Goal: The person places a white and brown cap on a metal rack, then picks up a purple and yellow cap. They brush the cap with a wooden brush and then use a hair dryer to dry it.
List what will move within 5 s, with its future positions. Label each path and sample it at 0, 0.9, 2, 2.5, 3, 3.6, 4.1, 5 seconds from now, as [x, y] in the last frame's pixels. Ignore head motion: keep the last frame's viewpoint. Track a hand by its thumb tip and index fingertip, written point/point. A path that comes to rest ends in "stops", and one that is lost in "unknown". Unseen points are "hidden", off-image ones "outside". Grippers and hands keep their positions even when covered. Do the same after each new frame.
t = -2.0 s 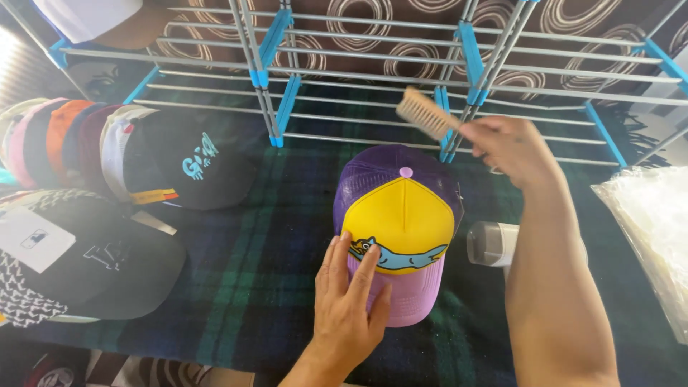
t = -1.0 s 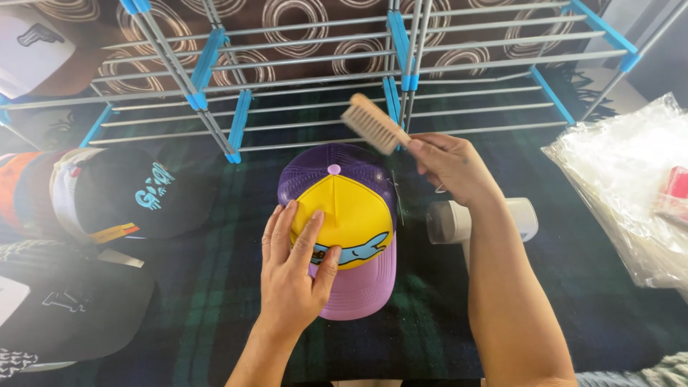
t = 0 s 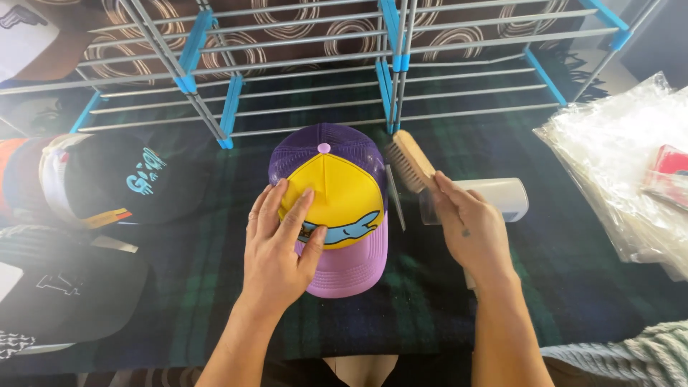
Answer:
wooden brush: [416, 167] [443, 205] [417, 188] [419, 123] [401, 176] [427, 152] [405, 136] [380, 116]
white paper cap tag: [396, 198] hidden [366, 196] stops
left hand: [323, 227]/[310, 193] [388, 184]/[392, 177] [359, 207]/[357, 179] [363, 202]/[361, 184] [361, 201]/[361, 185] [362, 202]/[359, 188] [364, 206]/[360, 191] [358, 208]/[366, 191]
right hand: [434, 197]/[431, 173] [456, 243]/[458, 221] [427, 222]/[427, 203] [434, 160]/[429, 150] [418, 208]/[412, 196] [438, 194]/[436, 181] [425, 173]/[425, 157] [406, 129]/[403, 120]

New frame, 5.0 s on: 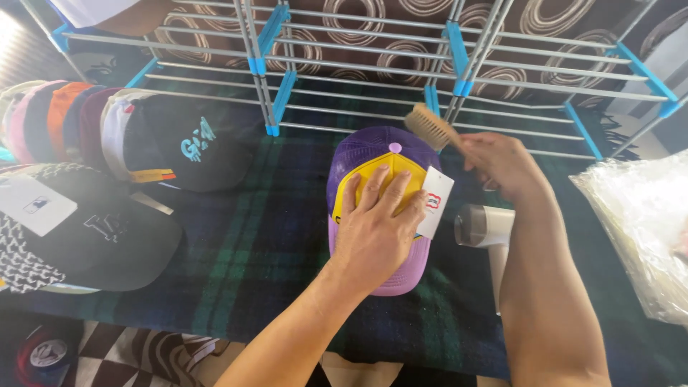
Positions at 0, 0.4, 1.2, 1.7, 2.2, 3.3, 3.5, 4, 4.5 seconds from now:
wooden brush: [440, 131] [429, 104] [404, 118] [375, 124] [372, 123] [362, 86] [368, 143] [343, 131] [331, 171]
left hand: [420, 209]/[429, 195] [418, 217]/[427, 196] [417, 220]/[427, 197] [415, 214]/[423, 201] [411, 220]/[424, 205] [355, 119]/[355, 99] [345, 161]/[355, 146] [319, 158]/[322, 136] [321, 202]/[317, 179]
right hand: [464, 147]/[460, 139] [459, 120]/[455, 119] [424, 117]/[432, 129] [406, 109]/[405, 115] [394, 120]/[399, 128] [406, 182]/[409, 162] [475, 234]/[468, 232] [457, 293]/[449, 298] [454, 302]/[445, 306]

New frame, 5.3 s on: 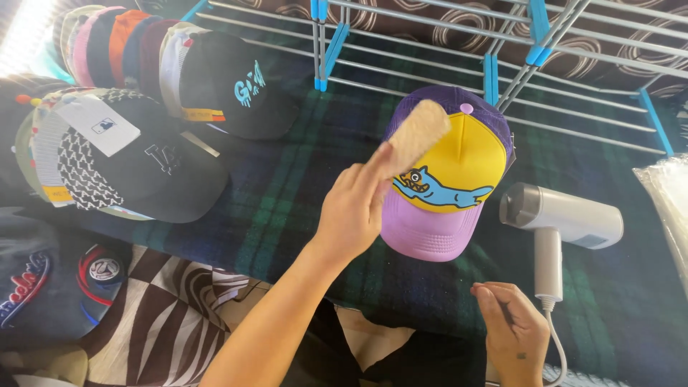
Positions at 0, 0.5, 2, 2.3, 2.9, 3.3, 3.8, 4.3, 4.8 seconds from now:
wooden brush: [412, 142] [396, 151] [384, 249] [393, 279] [425, 256] [438, 275] [492, 243] [492, 286] [506, 246]
left hand: [386, 187]/[388, 151] [364, 190]/[372, 156] [347, 254]/[361, 231] [355, 271]/[377, 249] [375, 253]/[412, 235] [399, 271]/[427, 254] [456, 244]/[476, 230] [455, 320]/[468, 284] [462, 311]/[474, 281]
right hand: [484, 291]/[475, 293] [485, 305]/[478, 309] [477, 318]/[471, 324] [479, 321]/[474, 326] [472, 318]/[467, 323] [483, 322]/[480, 326] [494, 328]/[488, 335] [469, 332]/[457, 312] [508, 261]/[518, 239]

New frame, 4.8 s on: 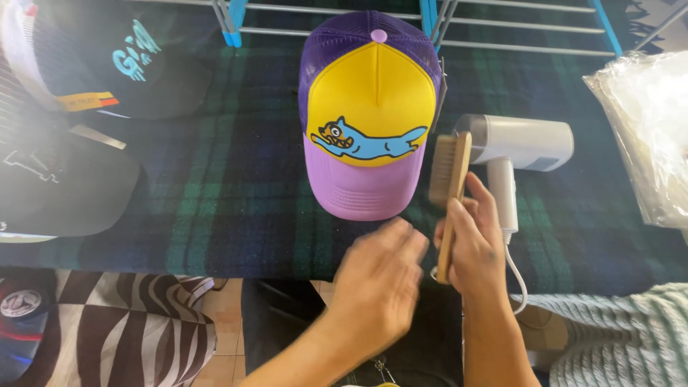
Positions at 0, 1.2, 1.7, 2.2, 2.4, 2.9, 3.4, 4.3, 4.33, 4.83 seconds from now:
wooden brush: [453, 185] [366, 264] [400, 217] [347, 199] [339, 199] [321, 169] [354, 83] [319, 200] [316, 218] [323, 171]
left hand: [409, 265]/[415, 232] [295, 212]/[323, 194] [282, 208]/[321, 193] [286, 208]/[331, 194] [282, 209]/[334, 195] [269, 212]/[329, 200] [270, 214]/[330, 193] [266, 219]/[338, 198] [266, 218]/[342, 199] [264, 217]/[328, 197]
right hand: [455, 201]/[465, 174] [386, 281]/[400, 241] [405, 253]/[417, 214] [381, 228]/[369, 207] [376, 223]/[361, 197] [375, 206]/[336, 173] [414, 152]/[374, 97] [372, 225]/[326, 198] [368, 234]/[330, 211] [387, 198]/[345, 165]

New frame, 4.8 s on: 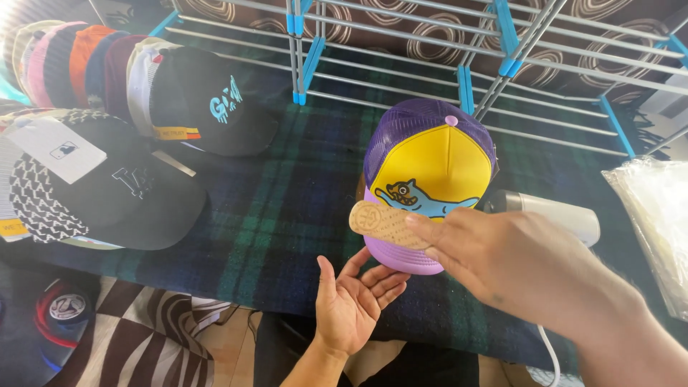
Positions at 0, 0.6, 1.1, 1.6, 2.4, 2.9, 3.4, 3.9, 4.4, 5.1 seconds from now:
wooden brush: [390, 225] [446, 152] [449, 140] [433, 139] [370, 260] [415, 223] [481, 139] [497, 211] [492, 230] [415, 234]
right hand: [447, 257]/[411, 222] [493, 192]/[474, 165] [503, 187]/[479, 163] [473, 197]/[451, 147] [422, 283]/[384, 253] [450, 249]/[433, 235] [507, 185]/[502, 163] [507, 249]/[511, 224] [498, 268]/[503, 237] [438, 257]/[437, 238]

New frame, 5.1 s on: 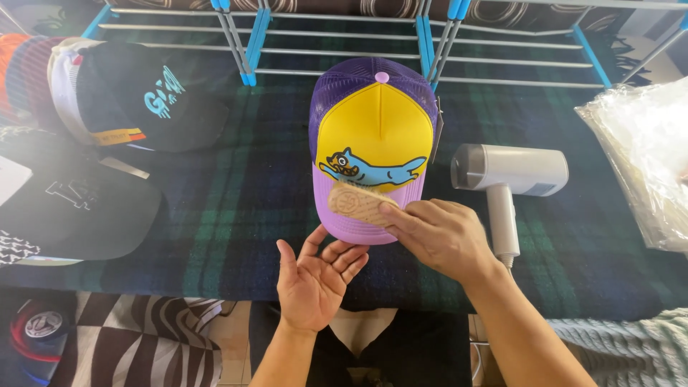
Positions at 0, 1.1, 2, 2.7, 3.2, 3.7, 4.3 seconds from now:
wooden brush: [368, 206] [348, 277] [304, 148] [304, 104] [308, 135] [329, 68] [350, 51]
left hand: [279, 244]/[330, 226] [280, 244]/[327, 220] [313, 186]/[314, 152] [292, 130]/[288, 104] [305, 167]/[289, 135] [303, 95]/[309, 64] [316, 58]/[338, 32]
right hand: [394, 226]/[388, 207] [383, 297]/[374, 276] [321, 236]/[316, 195] [404, 255]/[403, 239] [421, 248]/[421, 237] [438, 247]/[438, 241] [456, 248]/[457, 240]

